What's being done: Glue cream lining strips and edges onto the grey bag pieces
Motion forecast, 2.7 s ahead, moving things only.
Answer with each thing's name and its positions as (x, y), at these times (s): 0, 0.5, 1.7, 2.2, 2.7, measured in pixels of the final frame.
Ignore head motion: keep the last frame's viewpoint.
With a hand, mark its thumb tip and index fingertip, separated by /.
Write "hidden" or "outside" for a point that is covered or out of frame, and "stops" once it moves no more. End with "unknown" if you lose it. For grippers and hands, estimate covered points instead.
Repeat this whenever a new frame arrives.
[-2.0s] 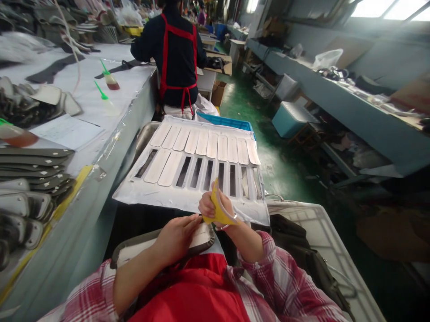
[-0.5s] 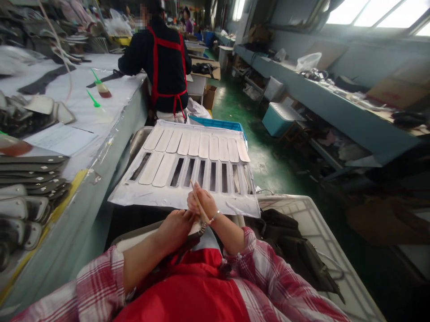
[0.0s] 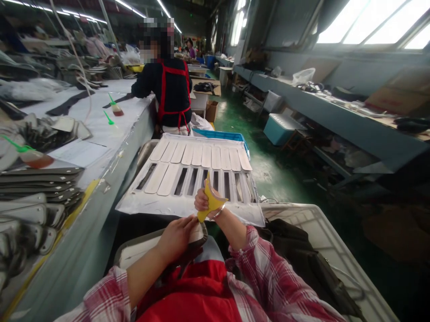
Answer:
yellow plastic scraper: (211, 201) (214, 197) (239, 215) (229, 223) (215, 217)
left hand: (187, 232)/(198, 218) (187, 230)/(197, 216) (188, 233)/(198, 224) (191, 235)/(196, 224) (194, 243)/(196, 225)
right hand: (208, 178)/(209, 198) (213, 175)/(210, 195) (239, 191)/(235, 211) (233, 200)/(225, 220) (221, 196)/(215, 214)

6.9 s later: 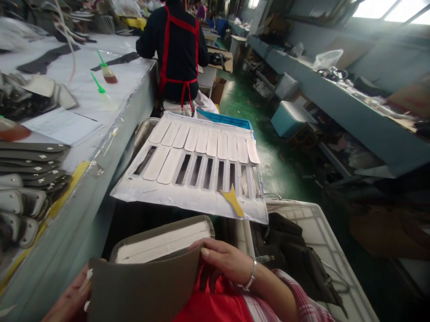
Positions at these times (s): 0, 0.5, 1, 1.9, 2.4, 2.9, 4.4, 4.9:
grey bag with cream-lined base: (163, 241) (163, 241) (163, 241) (163, 241) (163, 241) (163, 241) (166, 253) (162, 251)
grey oblong base panel: (144, 286) (161, 246) (162, 243) (163, 242) (160, 246) (159, 248) (163, 245) (162, 244)
right hand: (202, 250)/(192, 251) (208, 225)/(215, 232) (207, 222)/(213, 229) (202, 222)/(211, 230) (197, 226)/(210, 232) (205, 225)/(212, 232) (211, 226)/(216, 232) (211, 227)/(217, 230)

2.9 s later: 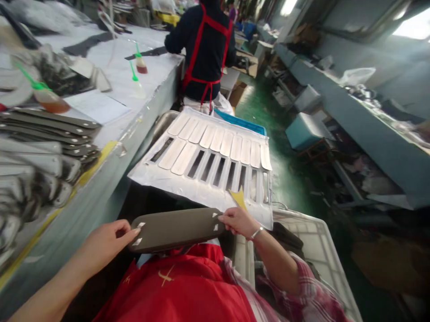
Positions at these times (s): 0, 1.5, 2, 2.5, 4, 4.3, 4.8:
grey bag with cream-lined base: (176, 250) (175, 238) (172, 235) (192, 239) (175, 244) (181, 243) (184, 247)
grey oblong base panel: (177, 229) (181, 226) (180, 225) (190, 225) (175, 227) (181, 227) (186, 233)
left hand: (141, 230)/(128, 241) (219, 231)/(219, 208) (218, 231)/(218, 209) (169, 223)/(163, 209) (134, 225)/(134, 208) (165, 239)/(161, 206) (179, 253)/(176, 218)
right hand: (220, 217)/(225, 224) (225, 219)/(229, 225) (225, 220)/(230, 224) (222, 213)/(227, 209) (151, 252)/(153, 211) (198, 249)/(196, 205) (196, 254)/(197, 215)

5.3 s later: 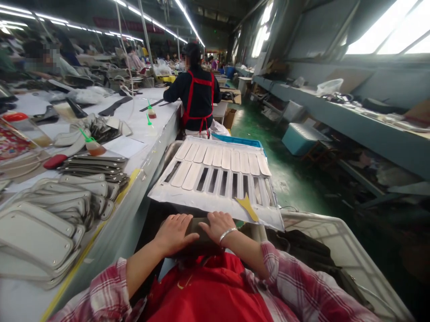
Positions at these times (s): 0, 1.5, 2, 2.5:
grey bag with cream-lined base: (198, 248) (192, 252) (198, 255) (207, 253)
left hand: (199, 236)/(193, 217) (174, 226)/(175, 218) (219, 254)/(219, 217) (221, 244)/(223, 207)
right hand: (201, 222)/(210, 220) (205, 257)/(210, 228) (236, 225)/(222, 238) (241, 225)/(230, 232)

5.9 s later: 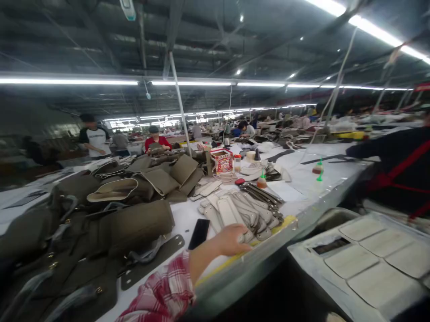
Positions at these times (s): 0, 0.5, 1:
grey bag with wrapped handles: (140, 227) (140, 227) (338, 164)
left hand: (251, 250)/(248, 229) (149, 213)/(146, 211) (271, 143)/(266, 146)

